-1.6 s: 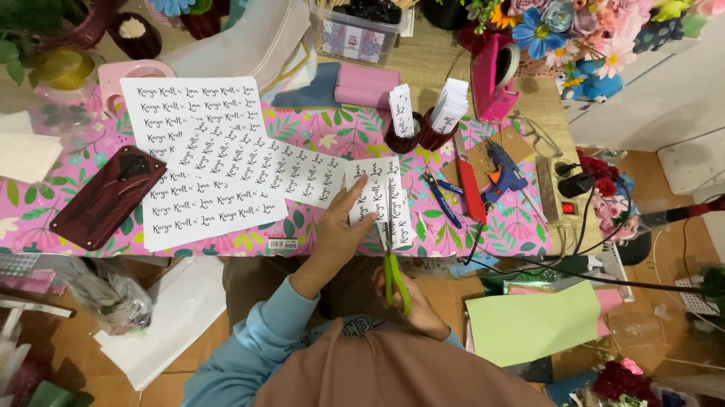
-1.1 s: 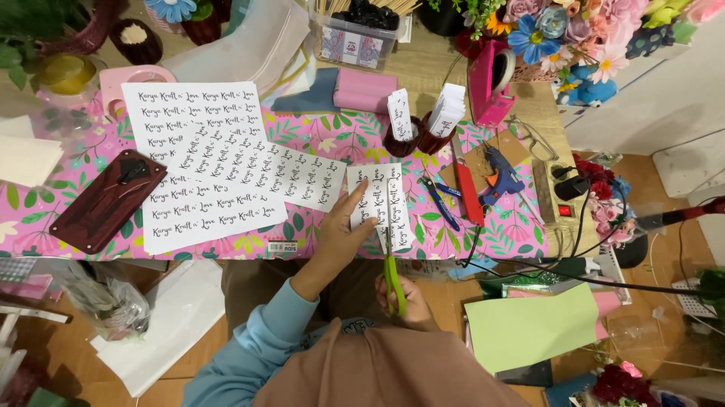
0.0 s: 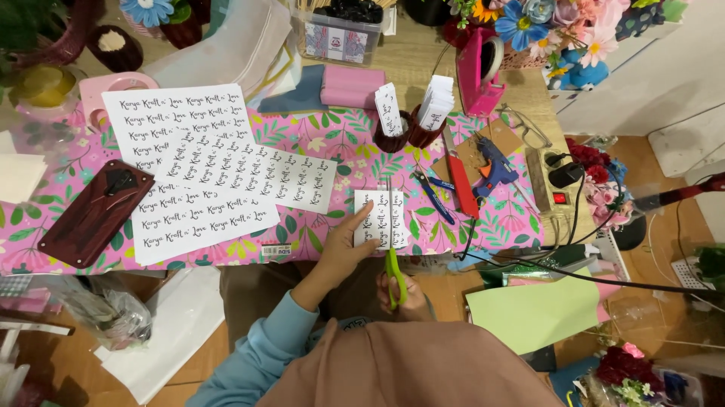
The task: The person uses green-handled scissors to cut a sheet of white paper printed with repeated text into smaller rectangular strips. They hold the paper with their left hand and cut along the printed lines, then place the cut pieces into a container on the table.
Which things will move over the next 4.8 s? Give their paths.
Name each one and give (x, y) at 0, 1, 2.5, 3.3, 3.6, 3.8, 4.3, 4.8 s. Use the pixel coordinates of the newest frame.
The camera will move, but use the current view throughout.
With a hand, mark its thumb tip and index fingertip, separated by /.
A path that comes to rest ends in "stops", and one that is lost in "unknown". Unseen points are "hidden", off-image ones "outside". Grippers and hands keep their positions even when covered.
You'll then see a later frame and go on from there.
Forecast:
green-handled scissors: (392, 254) (387, 263) (393, 256) (418, 247) (425, 246) (423, 242) (414, 235) (390, 233)
long printed paper sheet: (252, 172) (252, 172) (252, 172) (252, 172) (252, 172) (252, 172) (253, 175) (254, 187)
small printed paper piece: (379, 219) (374, 204) (385, 217) stops
left hand: (378, 243)/(371, 201) (368, 220)/(365, 173) (385, 239)/(376, 187) (388, 223)/(376, 181) (398, 220)/(388, 185) (360, 207)/(350, 173) (309, 213)/(306, 187) (310, 217)/(310, 195)
right hand: (391, 275)/(383, 283) (391, 293)/(375, 286) (395, 280)/(385, 287) (445, 270)/(415, 284) (441, 267)/(420, 280) (436, 270)/(416, 275) (423, 268)/(383, 261) (394, 264)/(364, 257)

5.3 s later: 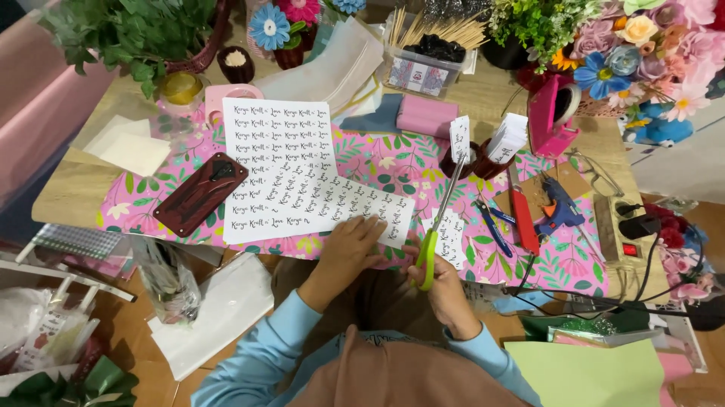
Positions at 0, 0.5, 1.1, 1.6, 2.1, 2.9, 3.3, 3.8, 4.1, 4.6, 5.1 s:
green-handled scissors: (432, 237) (437, 244) (448, 240) (454, 237) (467, 245) (443, 272) (444, 273) (447, 276) (450, 276) (447, 276) (441, 272)
long printed paper sheet: (343, 206) (344, 213) (343, 223) (353, 227) (354, 200) (402, 202) (402, 202) (405, 205) (409, 216) (398, 225) (382, 224)
left hand: (384, 258)/(385, 225) (367, 247)/(371, 242) (366, 256)/(372, 256) (394, 294)/(394, 292) (389, 239)/(381, 223) (440, 225)/(433, 202) (441, 226)/(435, 203) (435, 226)/(436, 213) (438, 238)/(433, 214) (432, 247)/(419, 221) (428, 245)/(411, 221)
right hand: (407, 267)/(405, 247) (412, 274)/(407, 255) (422, 267)/(412, 254) (429, 272)/(419, 248) (445, 279)/(451, 264) (443, 310)/(426, 298) (440, 307)/(430, 302) (435, 308)/(433, 311) (440, 305)/(435, 311) (446, 300)/(431, 305) (440, 295)/(429, 306)

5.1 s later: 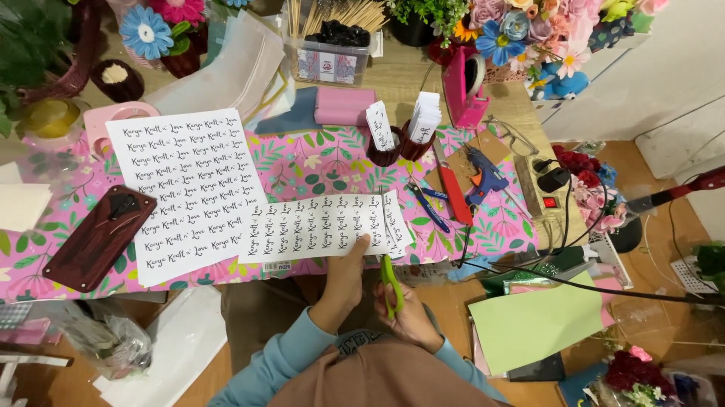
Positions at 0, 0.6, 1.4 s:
green-handled scissors: (386, 260) (387, 259) (372, 270)
left hand: (366, 237)/(347, 216) (346, 236)/(353, 227) (353, 222)/(337, 258)
right hand: (389, 284)/(381, 296) (407, 274)/(386, 290) (380, 306)/(361, 298)

